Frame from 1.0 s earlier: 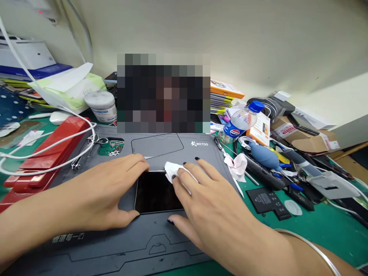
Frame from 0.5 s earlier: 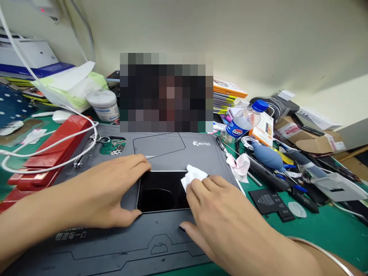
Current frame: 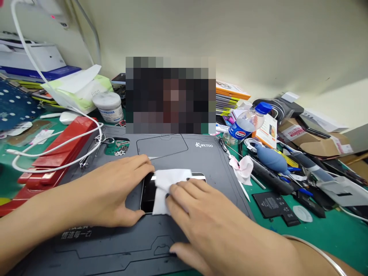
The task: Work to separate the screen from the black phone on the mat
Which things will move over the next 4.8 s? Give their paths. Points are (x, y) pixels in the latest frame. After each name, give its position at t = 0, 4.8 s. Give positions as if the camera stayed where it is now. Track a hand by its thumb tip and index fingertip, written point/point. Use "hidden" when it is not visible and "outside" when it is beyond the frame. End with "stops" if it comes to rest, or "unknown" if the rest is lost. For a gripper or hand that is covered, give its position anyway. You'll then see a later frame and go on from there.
right hand: (163, 235)/(176, 208) (163, 151)/(157, 140)

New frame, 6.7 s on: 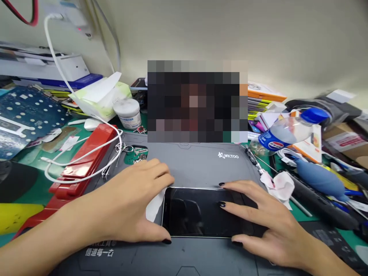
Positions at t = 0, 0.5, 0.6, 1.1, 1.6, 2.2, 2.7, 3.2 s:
white cleaning cloth: (154, 207) (149, 218) (150, 217) (148, 223) (147, 228) (147, 227) (151, 217) (148, 219)
left hand: (165, 238)/(165, 195) (160, 236)/(163, 197) (158, 233)/(166, 198) (162, 236)/(168, 199) (162, 233)/(163, 208) (173, 227)/(172, 202) (169, 227)/(170, 194) (159, 235)/(164, 203)

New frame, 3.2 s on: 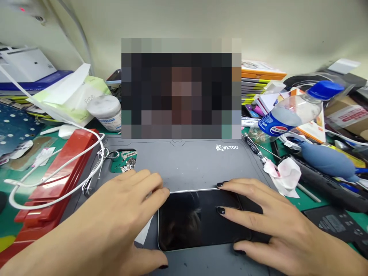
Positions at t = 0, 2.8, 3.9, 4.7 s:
right hand: (233, 226)/(222, 214) (241, 223)/(231, 217) (247, 223)/(232, 216) (249, 226)/(235, 214)

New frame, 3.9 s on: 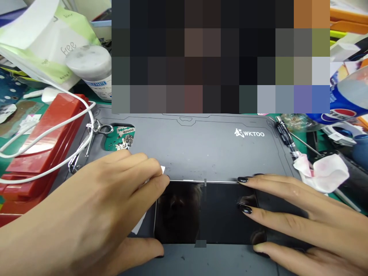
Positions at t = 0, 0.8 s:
left hand: (162, 209)/(149, 217) (170, 223)/(150, 217)

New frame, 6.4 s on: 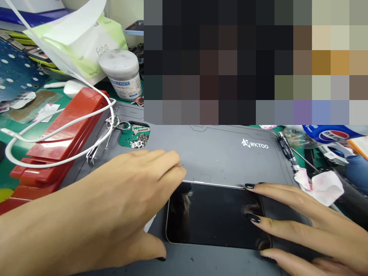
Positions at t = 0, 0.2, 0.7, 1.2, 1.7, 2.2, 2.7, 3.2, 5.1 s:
white cleaning cloth: (149, 225) (149, 223) (149, 226) (149, 223) (149, 220) (149, 217) (146, 209) (147, 209) hidden
left hand: (161, 232)/(167, 197) (163, 232)/(171, 196) (169, 234)/(171, 199) (168, 236)/(171, 199) (170, 236)/(172, 197) (154, 218)/(169, 198) (145, 207)/(170, 187) (154, 209)/(173, 189) unknown
right hand: (242, 230)/(238, 209) (225, 227)/(223, 201) (269, 236)/(255, 222) (267, 235)/(252, 220) (266, 234)/(252, 222) (260, 232)/(251, 222) (262, 241)/(253, 227) (258, 243)/(251, 228) (254, 257)/(279, 165)

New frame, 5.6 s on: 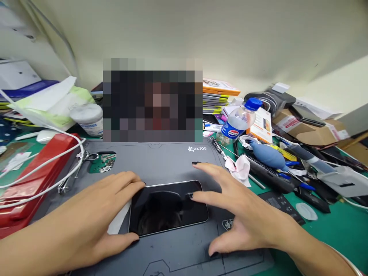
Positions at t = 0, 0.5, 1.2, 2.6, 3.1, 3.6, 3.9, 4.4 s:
white cleaning cloth: (119, 219) (116, 224) (98, 191) (123, 207) (118, 202) (121, 203) (121, 206) (123, 206)
left hand: (127, 216)/(143, 188) (127, 223)/(150, 196) (136, 242)/(162, 214) (133, 220)/(149, 189) (131, 218)/(119, 210) (132, 218)/(129, 206) (136, 227)/(132, 205) (135, 229)/(142, 198)
right hand: (204, 252)/(189, 197) (200, 241)/(203, 205) (177, 261)/(166, 207) (175, 249)/(171, 200) (200, 214)/(202, 197) (196, 213)/(200, 193) (192, 219)/(193, 189) (189, 224)/(186, 187)

